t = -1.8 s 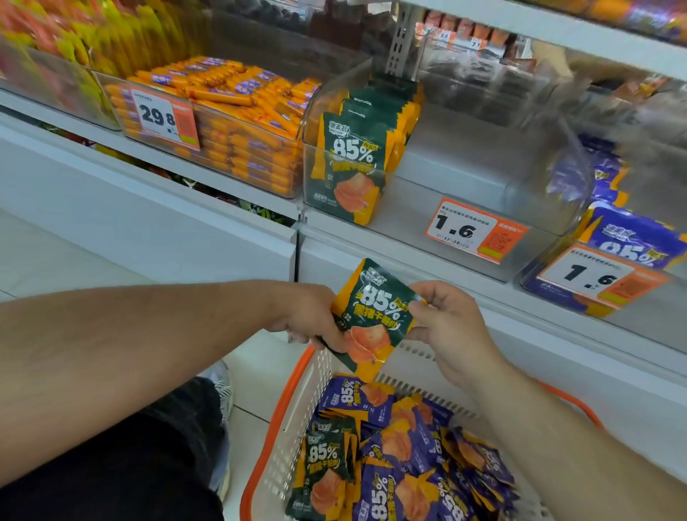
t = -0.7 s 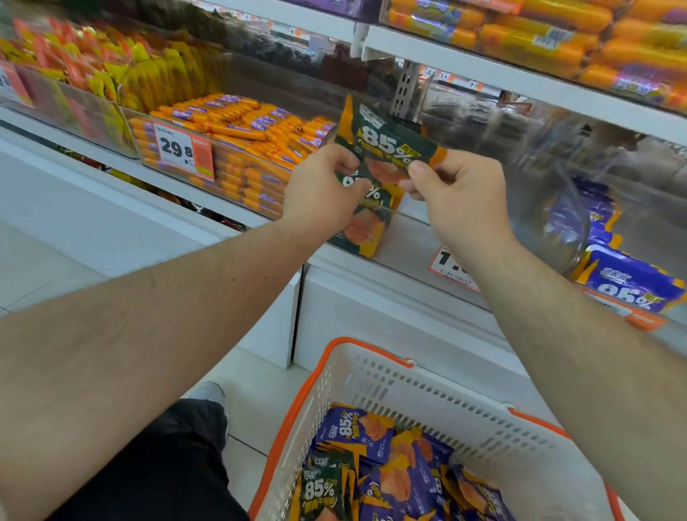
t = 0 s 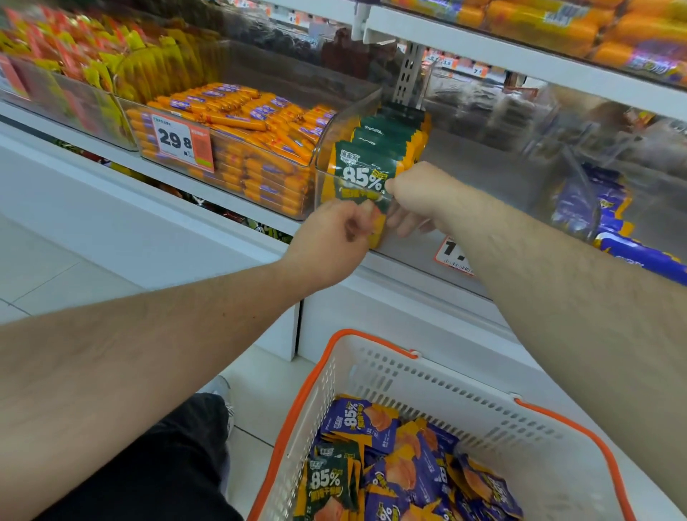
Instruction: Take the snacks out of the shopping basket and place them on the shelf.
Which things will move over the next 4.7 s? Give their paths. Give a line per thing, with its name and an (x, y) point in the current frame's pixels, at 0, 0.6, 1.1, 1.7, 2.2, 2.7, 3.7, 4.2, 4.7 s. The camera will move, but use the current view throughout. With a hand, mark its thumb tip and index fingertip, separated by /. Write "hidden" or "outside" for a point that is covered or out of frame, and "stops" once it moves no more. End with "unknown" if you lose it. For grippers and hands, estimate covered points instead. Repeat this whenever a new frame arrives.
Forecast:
green snack packet: (326, 491) (326, 491) (326, 502) (388, 347) (406, 221) (386, 165) (354, 216) stops
green snack packet: hidden hidden hidden (326, 501) (326, 501) (326, 501) (326, 501) (323, 500) (356, 424)
left hand: (365, 232)/(370, 234) (353, 388)/(355, 383) (358, 381)/(362, 374) (349, 357)/(343, 336) (360, 236)/(348, 205) (346, 222)/(324, 157) (349, 371)/(359, 365) (358, 371)/(365, 364) (338, 368)/(344, 349)
right hand: (393, 194)/(388, 214) (374, 398)/(378, 415) (337, 485)/(345, 485) (408, 342)/(403, 349) (445, 219)/(427, 234) (426, 153)/(424, 177) (376, 421)/(379, 435) (336, 479)/(337, 488) (384, 417)/(378, 413)

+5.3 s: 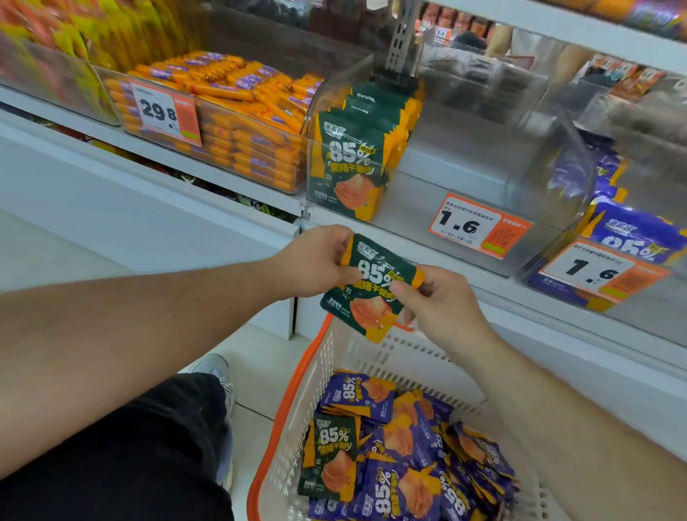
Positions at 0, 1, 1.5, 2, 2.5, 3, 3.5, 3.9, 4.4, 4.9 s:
green snack packet: (372, 287) (353, 132) (362, 152) (349, 163) (349, 163) (349, 163) (349, 163) (349, 163) (349, 163) hidden
green snack packet: (332, 455) (332, 455) (332, 455) (332, 455) (333, 453) (332, 452) (359, 327) (373, 253) (376, 100) (347, 158)
left hand: (358, 277)/(357, 262) (354, 248)/(357, 198) (354, 256)/(357, 211) (355, 307)/(367, 287) (343, 357)/(336, 351) (343, 352)/(347, 338) (351, 314)/(343, 307) (364, 236)/(366, 236) (344, 186)/(343, 161) (335, 186)/(332, 148)
right hand: (395, 284)/(390, 286) (385, 116)/(389, 122) (393, 128)/(400, 134) (375, 160)/(386, 149) (349, 441)/(355, 439) (344, 428)/(344, 432) (389, 312)/(384, 312) (400, 235)/(392, 236) (415, 70)/(403, 74) (375, 135)/(379, 152)

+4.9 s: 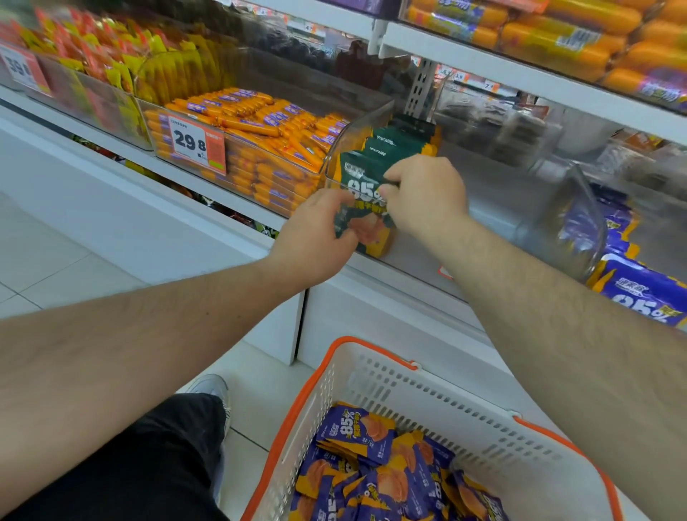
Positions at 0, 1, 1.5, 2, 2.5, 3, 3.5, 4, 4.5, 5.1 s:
purple snack packet: hidden hidden hidden hidden hidden hidden hidden hidden outside (477, 510)
left hand: (349, 224)/(348, 187) (384, 188)/(390, 154) (379, 175)/(380, 161) (369, 176)/(365, 184) (379, 166)/(371, 164) (381, 141)/(371, 122) (387, 134)/(364, 116) (383, 128)/(370, 110) (499, 324)/(493, 277) (448, 448)/(431, 442)
right hand: (391, 179)/(394, 194) (409, 167)/(405, 179) (409, 179)/(405, 184) (418, 182)/(415, 187) (426, 152)/(413, 168) (432, 129)/(381, 166) (434, 125)/(401, 147) (449, 137)/(419, 160) (484, 239)/(482, 270) (449, 497)/(471, 516)

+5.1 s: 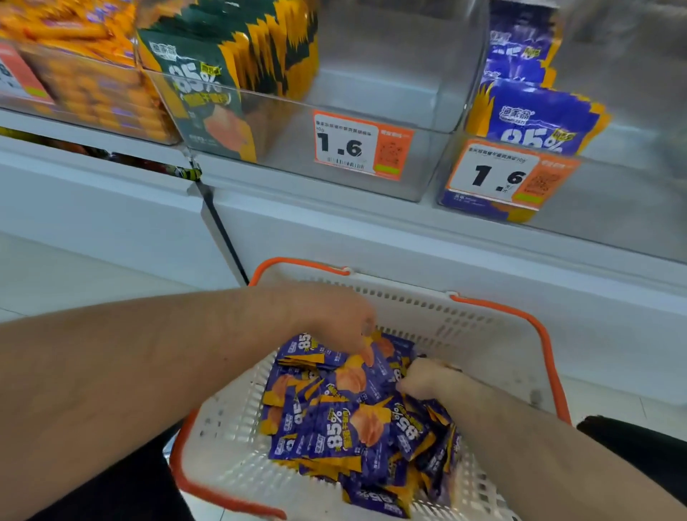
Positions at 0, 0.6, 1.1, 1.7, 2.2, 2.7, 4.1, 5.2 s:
purple snack packet: (421, 385) (438, 346) (480, 279) (537, 241) outside (595, 61) stops
purple snack packet: hidden hidden hidden hidden hidden hidden (497, 397) (456, 356)
left hand: (364, 339)/(344, 338) (411, 333)/(421, 310) (443, 276)/(463, 261) (505, 204)/(497, 174) outside/(535, 4) (525, 31)/(505, 3) (504, 219)/(505, 223) (425, 366)/(422, 326)
right hand: (402, 379)/(418, 390) (458, 331)/(441, 333) (506, 283)/(491, 276) (512, 229)/(508, 211) outside (585, 77)/(598, 67) (534, 190)/(533, 203) (472, 336)/(455, 317)

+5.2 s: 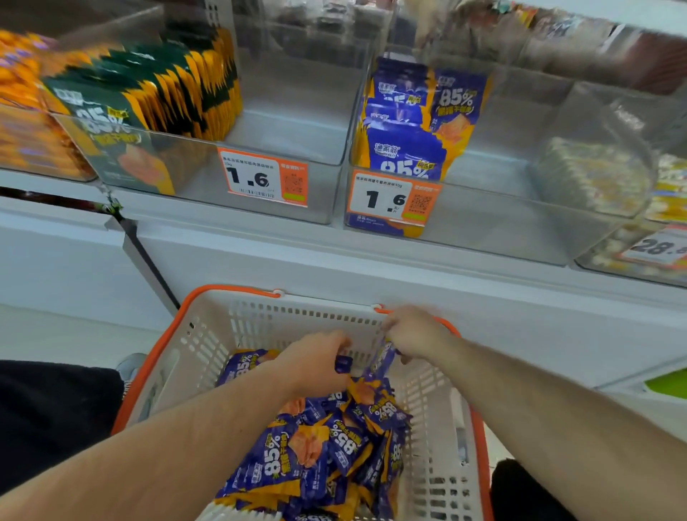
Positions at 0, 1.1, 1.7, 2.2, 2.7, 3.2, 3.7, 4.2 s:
purple snack packet: (380, 363) (517, 125) (458, 110) stops
purple snack packet: hidden hidden hidden hidden hidden (389, 437) (376, 454) (376, 450)
left hand: (352, 376)/(350, 339) (415, 95)/(401, 88) (393, 106)/(384, 86) (396, 99)/(384, 80) (407, 112)/(394, 67) (339, 382)/(337, 365) (338, 387)/(338, 370) (334, 390)/(335, 371)
right hand: (395, 344)/(381, 328) (521, 137)/(528, 139) (446, 128)/(464, 128) (444, 122)/(471, 134) (490, 90)/(481, 107) (365, 342)/(376, 351) (374, 443)/(379, 441) (368, 434)/(377, 431)

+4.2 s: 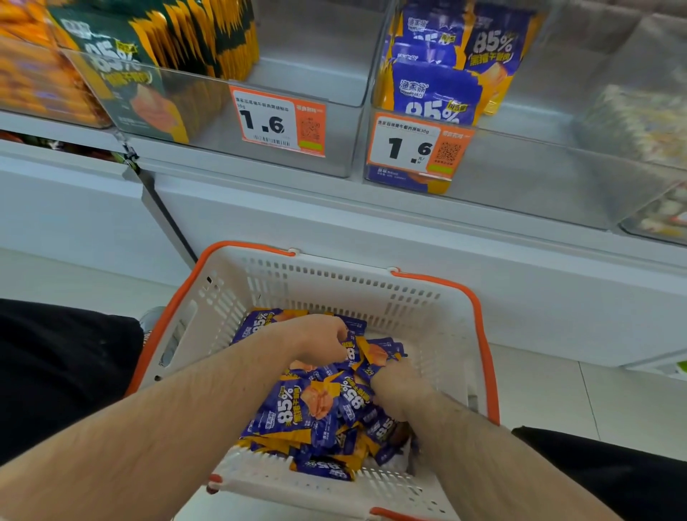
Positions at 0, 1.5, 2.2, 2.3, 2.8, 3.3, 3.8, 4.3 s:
purple snack packet: (386, 408) (514, 107) (510, 60) (502, 54) (498, 54) stops
left hand: (347, 348)/(348, 332) (412, 62)/(406, 60) (427, 45)/(409, 39) (427, 45)/(409, 38) (428, 43)/(413, 33) (451, 128)/(450, 98) (373, 351)/(370, 346) (376, 357)/(368, 340)
right hand: (379, 394)/(388, 392) (532, 109)/(531, 116) (490, 96)/(508, 87) (484, 86)/(505, 81) (472, 80)/(499, 79) (516, 85)/(513, 105) (407, 373)/(403, 374) (398, 369)/(398, 374)

